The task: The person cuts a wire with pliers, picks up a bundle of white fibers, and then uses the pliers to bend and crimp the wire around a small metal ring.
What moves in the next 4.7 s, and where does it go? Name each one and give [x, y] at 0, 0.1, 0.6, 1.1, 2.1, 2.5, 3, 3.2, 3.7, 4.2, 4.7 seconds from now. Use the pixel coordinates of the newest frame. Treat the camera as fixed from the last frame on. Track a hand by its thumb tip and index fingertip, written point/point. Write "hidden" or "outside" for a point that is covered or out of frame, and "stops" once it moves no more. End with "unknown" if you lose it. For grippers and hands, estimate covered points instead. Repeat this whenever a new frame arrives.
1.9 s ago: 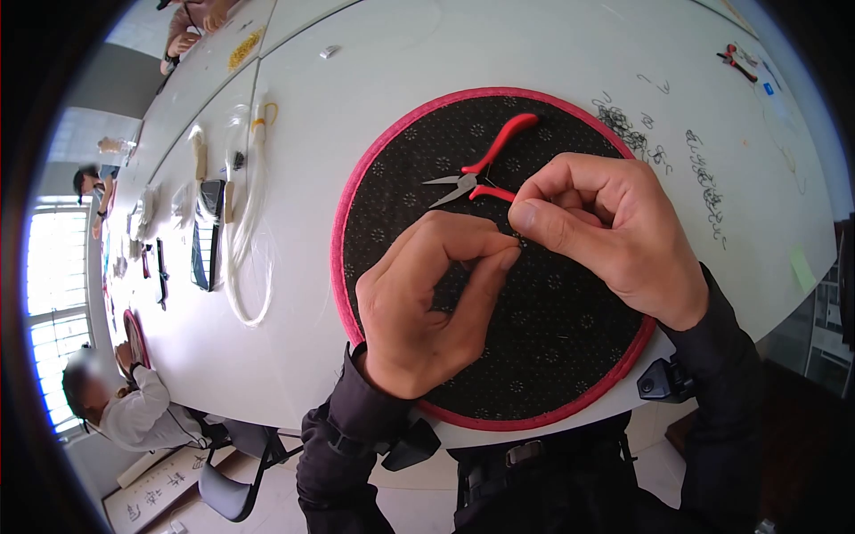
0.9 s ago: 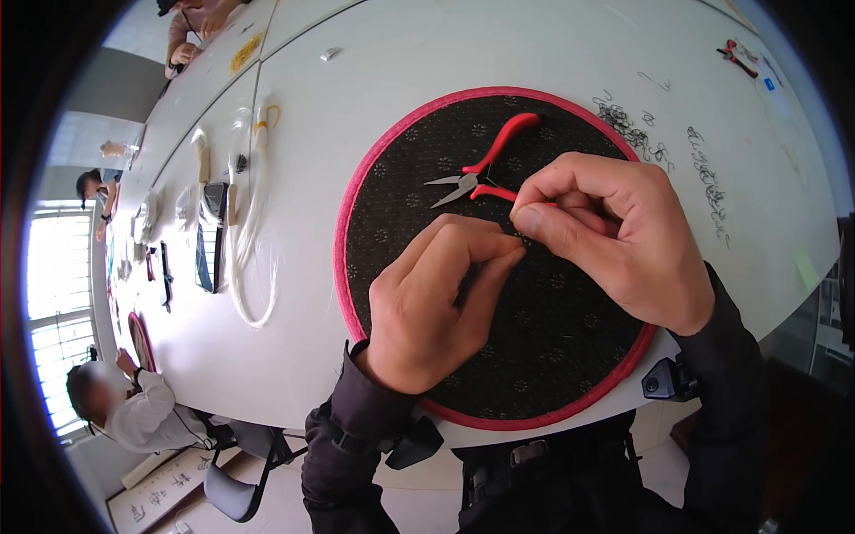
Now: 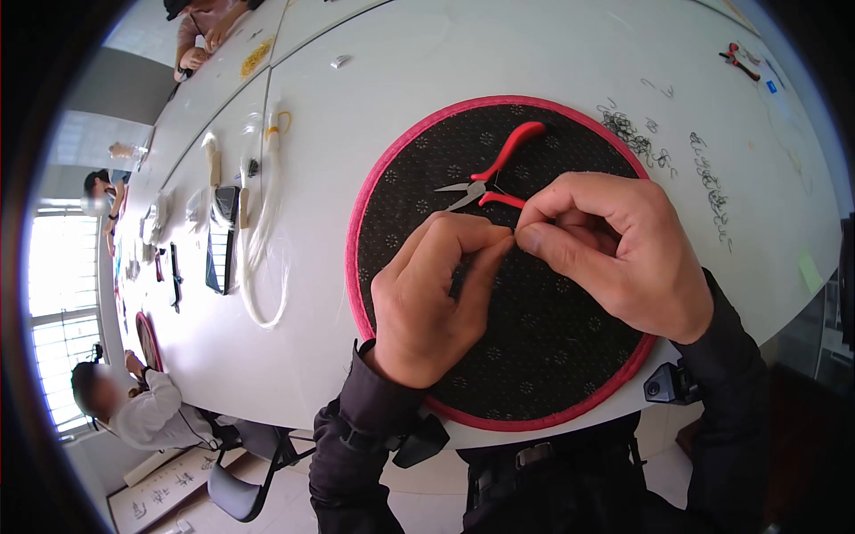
small metal hook: hidden hidden hidden hidden hidden hidden hidden [540, 264] [510, 230] [543, 268] [510, 236]
left hand: [498, 247]/[491, 240] [508, 255]/[501, 249] [496, 252]/[489, 242] [513, 260]/[504, 250] [520, 269]/[513, 259] [491, 247]/[486, 239] [518, 271]/[510, 259] [520, 274]/[516, 266] [496, 247]/[489, 236] [528, 283]/[523, 270] [483, 244]/[481, 243]
right hand: [533, 239]/[535, 239] [537, 235]/[539, 237] [526, 244]/[522, 248] [540, 238]/[540, 234] [535, 240]/[536, 239] [529, 241]/[528, 246] [540, 244]/[543, 246] [538, 242]/[538, 246] [539, 253]/[547, 259] [539, 239]/[542, 242] [534, 254]/[539, 266]

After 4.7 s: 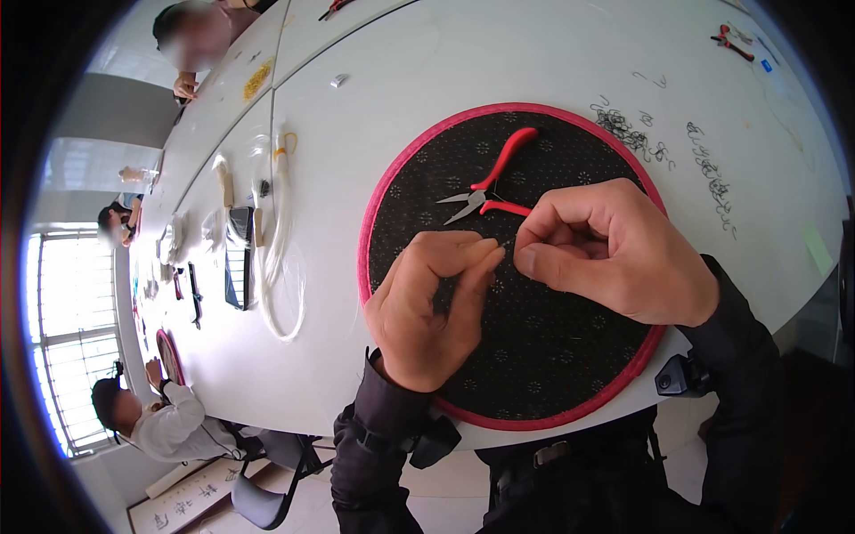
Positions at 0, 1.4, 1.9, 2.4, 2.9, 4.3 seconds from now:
red-handled flat-nose pliers: [481, 198] [481, 198] [481, 198] [481, 198] [481, 198] [564, 144]
thin clear line: hidden [446, 251] [461, 203] [502, 211] [494, 230] hidden
left hand: [480, 253]/[477, 253] [379, 203]/[401, 207] [344, 201]/[367, 201] [386, 208]/[401, 232] [381, 209]/[394, 234] [374, 203]/[388, 211]
right hand: [527, 260]/[534, 271] [508, 308]/[514, 309] [593, 257]/[559, 256] [635, 178]/[608, 182] [628, 197]/[604, 201] [572, 181]/[576, 160]

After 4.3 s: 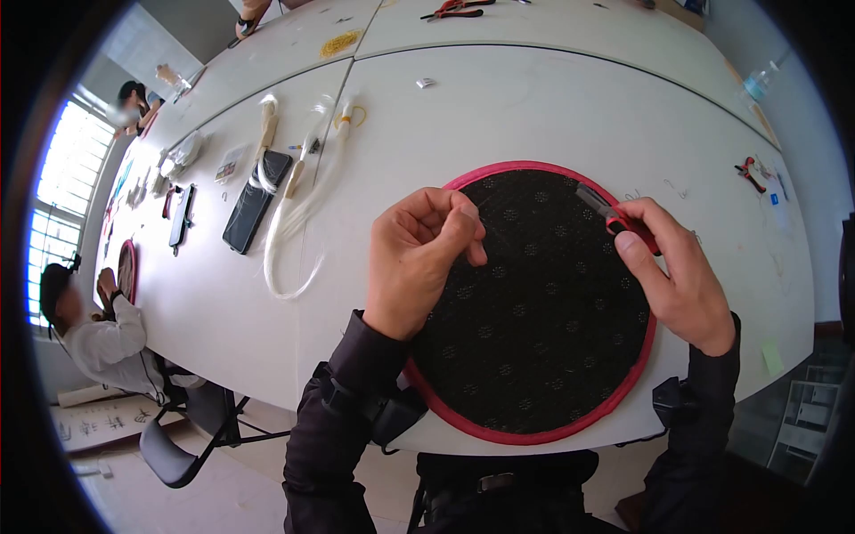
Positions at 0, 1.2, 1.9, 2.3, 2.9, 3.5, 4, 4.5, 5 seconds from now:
red-handled flat-nose pliers: [616, 219] [565, 258] [672, 196] [572, 268] [558, 263] [556, 262] [671, 203] [789, 207] [777, 209]
thin clear line: hidden [522, 236] [557, 221] [540, 233] [530, 226] [520, 234] [566, 215] [590, 222] [567, 222]
left hand: [468, 204]/[471, 216] [507, 239]/[507, 246] stops
right hand: [618, 246]/[619, 233] [558, 266]/[570, 271] [680, 192]/[666, 218] [574, 272]/[581, 289] [555, 268]/[568, 284] [551, 269]/[565, 286] [677, 205]/[669, 245] [793, 189]/[780, 220] [780, 195]/[770, 225]

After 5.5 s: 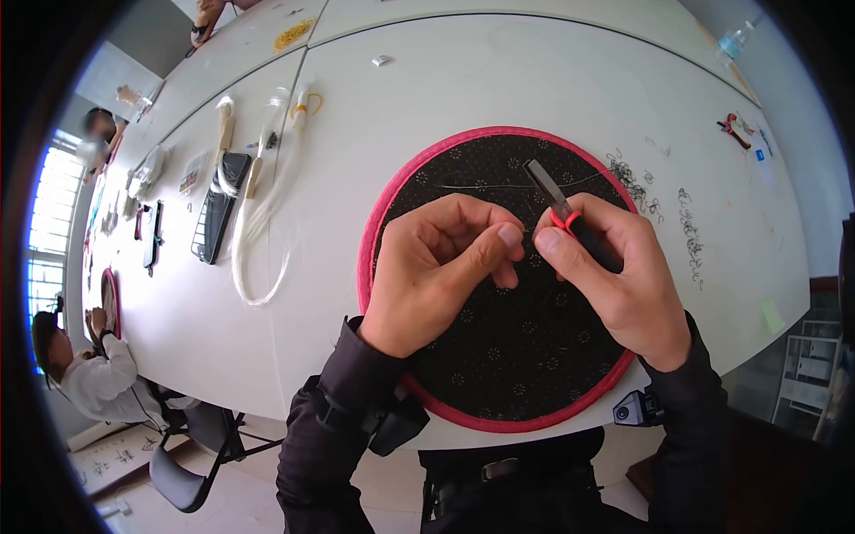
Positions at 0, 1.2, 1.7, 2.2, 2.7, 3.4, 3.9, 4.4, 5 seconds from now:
red-handled flat-nose pliers: [564, 214] [578, 197] [561, 205] [569, 200] [555, 214] [557, 214] [560, 213] [555, 217] [573, 194]
thin clear line: [514, 186] [515, 184] [503, 189] [506, 185] [500, 198] [510, 206] [514, 200] [516, 202] [524, 181]
small metal hook: [526, 231] [540, 233] [525, 218] [539, 232] [541, 255] hidden hidden hidden hidden
left hand: [509, 227]/[509, 231] [521, 235]/[525, 239] [506, 216]/[514, 218] [522, 235]/[524, 228] [525, 244]/[531, 227] [527, 241]/[524, 245] [527, 244]/[527, 243] [527, 242]/[525, 245] [499, 216]/[505, 226]
right hand: [545, 239]/[539, 235] [561, 217]/[559, 233] [542, 234]/[542, 225] [552, 231]/[540, 223] [553, 248]/[534, 206] [547, 254]/[555, 185] [548, 251]/[567, 185] [544, 253]/[568, 197] [572, 214]/[568, 173]

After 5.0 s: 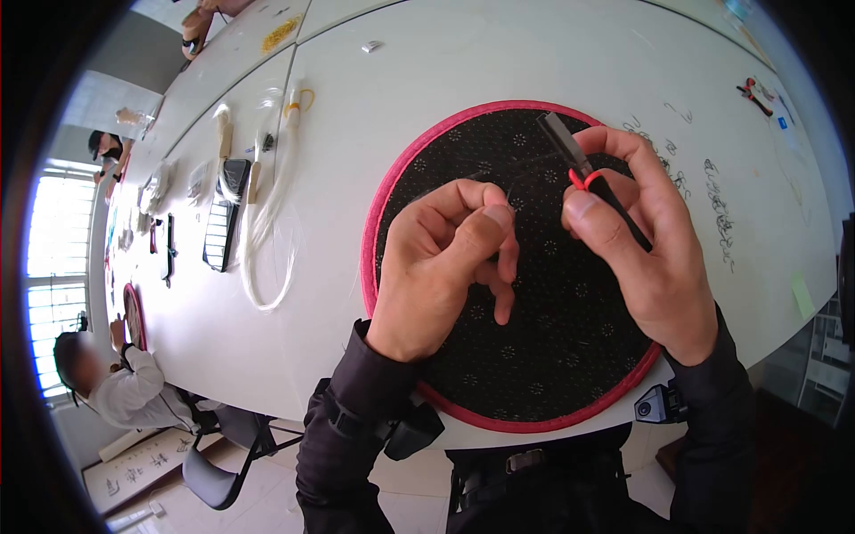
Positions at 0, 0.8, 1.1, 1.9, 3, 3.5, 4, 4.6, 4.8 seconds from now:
red-handled flat-nose pliers: [583, 174] [568, 198] [567, 196] [572, 188] [567, 199] [568, 202] [563, 217] [574, 199] [567, 217]
thin clear line: [524, 162] [520, 183] [518, 183] [519, 174] [515, 183] [519, 188] [502, 176] [535, 200] [531, 203]
small metal hook: hidden hidden hidden hidden hidden hidden hidden [555, 229] [554, 248]
left hand: [498, 204]/[508, 215] [528, 249]/[521, 233] [531, 247]/[526, 230] [535, 237]/[527, 225] [523, 225]/[532, 223] [521, 234]/[529, 227] [525, 236]/[524, 227] [519, 241]/[513, 202] [531, 253]/[538, 216]
right hand: [581, 198]/[576, 148] [554, 224]/[556, 239] [555, 221]/[550, 238] [562, 214]/[559, 236] [557, 221]/[550, 257] [552, 231]/[553, 248] [552, 234]/[556, 227] [573, 221]/[554, 244] [573, 241]/[558, 265]

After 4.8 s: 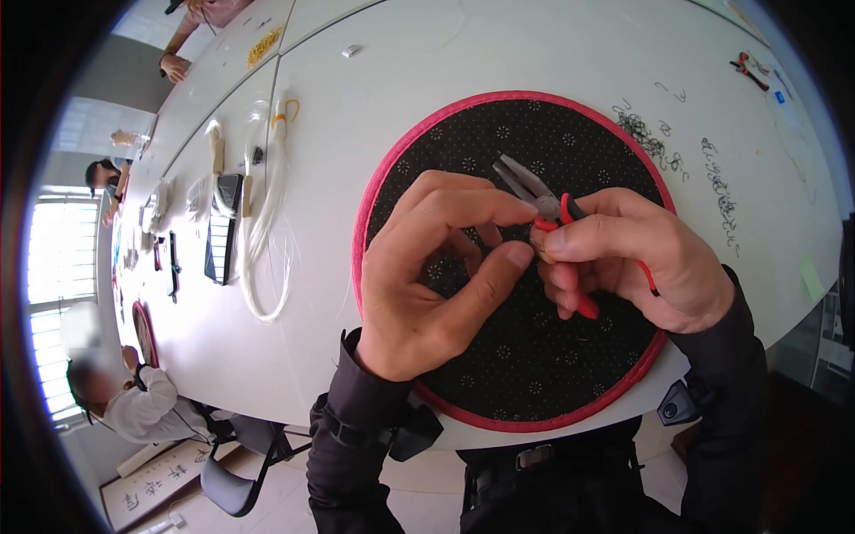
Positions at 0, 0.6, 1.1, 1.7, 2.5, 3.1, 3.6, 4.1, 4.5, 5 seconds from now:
red-handled flat-nose pliers: [552, 211] [576, 166] [583, 144] [538, 212] [538, 209] [541, 218] [552, 190] stops
small metal hook: [540, 246] [457, 179] [471, 190] [487, 203] [485, 200] [485, 206] [506, 211] [515, 217] stops
left hand: [516, 252]/[519, 213] [447, 197]/[443, 189] [442, 201]/[435, 190] [468, 220]/[464, 201] [460, 218]/[454, 205] [469, 223]/[462, 207] [474, 226]/[473, 211] [498, 235]/[486, 212] [489, 238]/[482, 217] [490, 237]/[492, 222]
right hand: [559, 237]/[545, 263] [582, 163]/[567, 194] [589, 158]/[571, 158] [535, 229]/[544, 223] [534, 225]/[544, 210] [530, 244]/[546, 220] [523, 229]/[536, 217] [529, 223]/[535, 222] [533, 224]/[540, 217] [538, 225]/[540, 209]

